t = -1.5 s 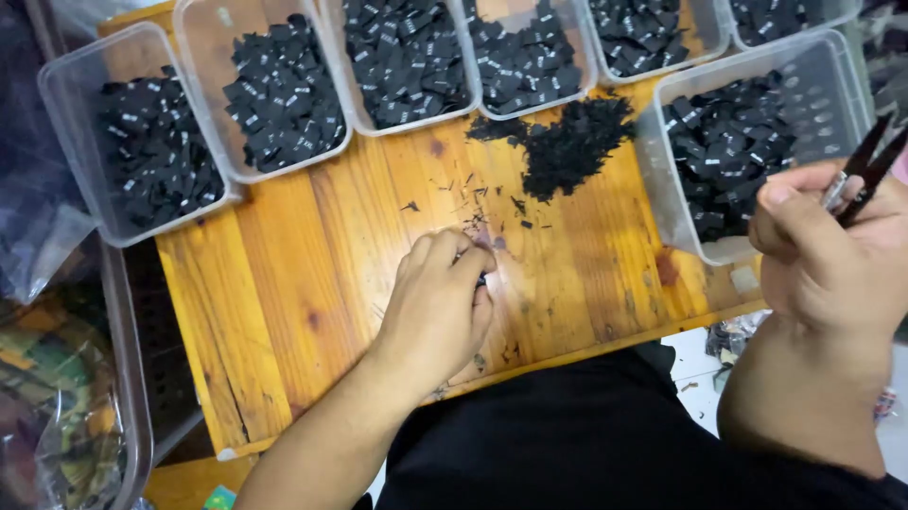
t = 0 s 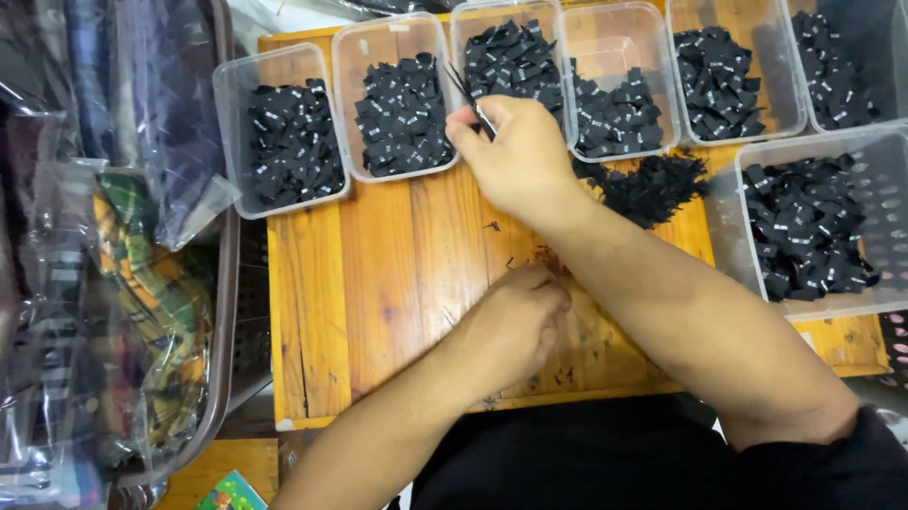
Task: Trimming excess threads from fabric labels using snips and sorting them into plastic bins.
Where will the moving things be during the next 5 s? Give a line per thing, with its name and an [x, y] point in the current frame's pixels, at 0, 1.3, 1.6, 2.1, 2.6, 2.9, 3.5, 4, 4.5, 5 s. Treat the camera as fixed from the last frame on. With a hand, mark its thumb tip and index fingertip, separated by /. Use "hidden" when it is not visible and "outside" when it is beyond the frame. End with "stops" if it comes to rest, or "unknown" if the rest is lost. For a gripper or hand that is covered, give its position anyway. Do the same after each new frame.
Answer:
black thread snips: [474, 105] [602, 239] [603, 240] [567, 246] [555, 258] stops
small black fabric label: hidden [551, 262] [552, 257] [539, 245] [537, 248] [541, 251] [547, 256] stops
left hand: [558, 322]/[564, 312] [553, 269]/[548, 244] [557, 261]/[555, 243] [533, 248]/[538, 237] [532, 252]/[537, 243] [535, 258]/[538, 246] [539, 262]/[543, 252] stops
right hand: [460, 133]/[458, 129] [565, 261]/[566, 253] [564, 261]/[564, 251] [583, 262]/[555, 281] [563, 260]/[554, 285] [563, 262]/[557, 287] [564, 262]/[558, 289] stops

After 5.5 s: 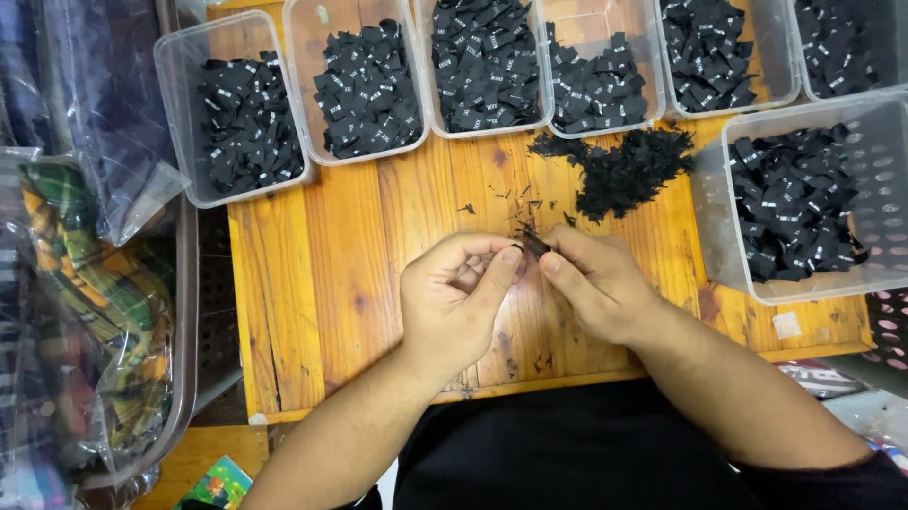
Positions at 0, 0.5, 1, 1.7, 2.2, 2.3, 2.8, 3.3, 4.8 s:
black thread snips: [536, 242] [582, 234] [586, 211] [576, 217] [576, 240] [576, 244] [575, 246] [584, 238] [538, 237]
small black fabric label: [518, 246] [527, 258] [537, 250] [527, 243] [518, 250] [516, 249] [514, 241] [518, 243] [513, 235]
left hand: [511, 250]/[517, 242] [531, 263]/[531, 218] [538, 268]/[533, 219] [526, 248]/[521, 214] [521, 252]/[514, 213] [519, 251]/[511, 212] [514, 249]/[503, 205] [511, 250]/[502, 208] [501, 240]/[506, 227]
right hand: [548, 248]/[541, 277] [546, 244]/[540, 236] [554, 234]/[553, 238] [544, 236]/[543, 237] [546, 251]/[540, 243] [546, 254]/[543, 249] [537, 265]/[538, 265] [546, 246]/[544, 237] [554, 235]/[527, 258]

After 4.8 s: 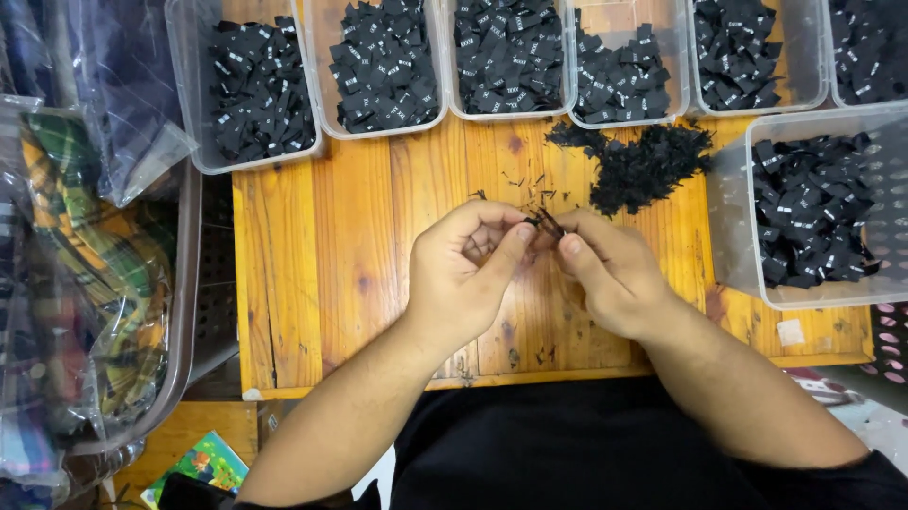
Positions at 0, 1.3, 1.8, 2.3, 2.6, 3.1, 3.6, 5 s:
left hand: [518, 226]/[524, 214] [523, 232]/[527, 229] [522, 233]/[526, 230] [522, 233]/[523, 230] [521, 234]/[525, 231] stops
right hand: [571, 226]/[541, 247] [561, 233]/[539, 254] [557, 240]/[540, 260] [553, 239]/[543, 262] [555, 239]/[543, 261] [563, 235]/[546, 260] [559, 238]/[546, 261] [557, 244]/[544, 262]

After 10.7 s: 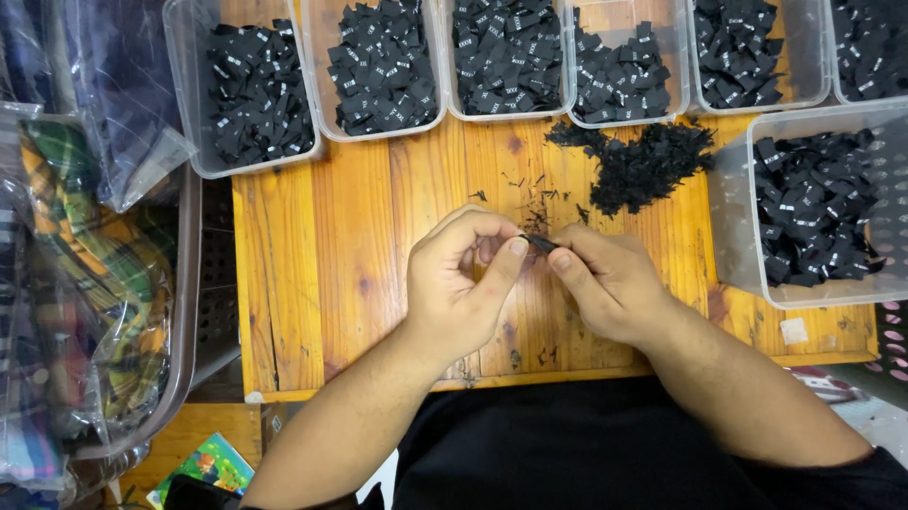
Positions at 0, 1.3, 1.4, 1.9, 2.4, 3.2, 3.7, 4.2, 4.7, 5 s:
black thread snips: [543, 244] [546, 250] [547, 250] [555, 229] [591, 231] [613, 226] [610, 216] [547, 260] [556, 224] [572, 222]
small black fabric label: [524, 237] [532, 246] [533, 246] [528, 235] [541, 237] [557, 233] hidden hidden hidden hidden
left hand: [521, 236]/[522, 236] [528, 244]/[529, 246] [527, 245]/[528, 245] [526, 238]/[530, 232] [535, 243]/[542, 220] [541, 246]/[543, 238] [411, 132]/[416, 128] [468, 167]/[482, 183] [510, 208]/[505, 202] [473, 196]/[484, 195]
right hand: [560, 242]/[549, 269] [557, 249]/[548, 272] [558, 249]/[549, 274] [571, 232]/[552, 255] [559, 246]/[552, 239] [563, 233]/[569, 227] [595, 226]/[582, 183] [523, 270]/[528, 220] [563, 248]/[558, 210] [579, 254]/[582, 195]

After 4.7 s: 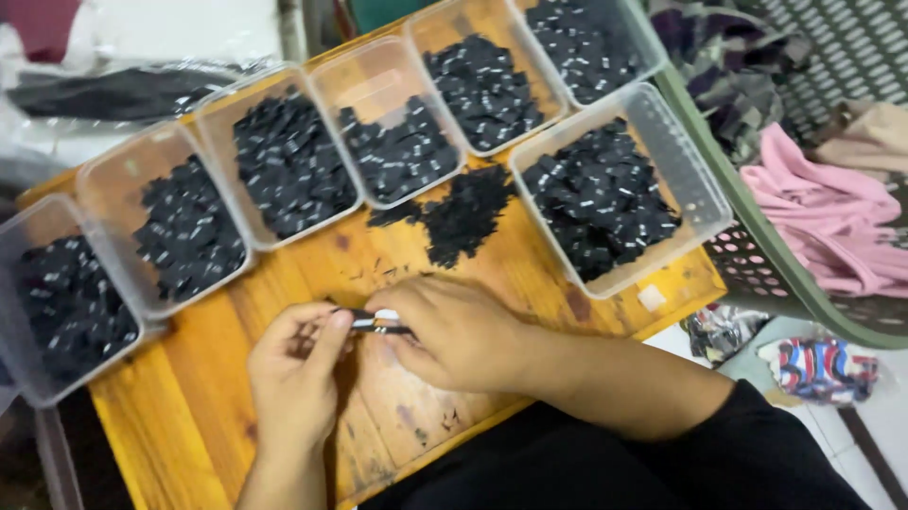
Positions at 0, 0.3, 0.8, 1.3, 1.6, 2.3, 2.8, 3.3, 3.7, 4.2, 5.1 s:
black thread snips: [375, 323] [382, 319] [571, 373] [556, 188] [574, 170] [482, 305] [456, 294] [472, 298] [479, 300] [451, 299] [412, 342]
small black fabric label: hidden hidden hidden hidden hidden [403, 308] [364, 322] [407, 325] [413, 329] [390, 327] [384, 341]
left hand: [344, 317]/[339, 313] [300, 326]/[311, 320] [360, 350]/[344, 328] [387, 354]/[379, 330] [389, 357]/[385, 335] [411, 337]/[405, 310] [371, 331]/[375, 321] [392, 342]/[398, 337] [394, 348]/[399, 346] [386, 337]/[386, 324] [379, 346]/[376, 341]
right hand: [391, 341]/[371, 310] [400, 345]/[382, 291] [529, 367]/[520, 352] [547, 198]/[554, 169] [569, 177]/[561, 171] [435, 315]/[426, 315] [432, 308]/[422, 287] [430, 313]/[421, 298] [433, 316]/[429, 313] [446, 300]/[427, 304] [418, 350]/[422, 375]

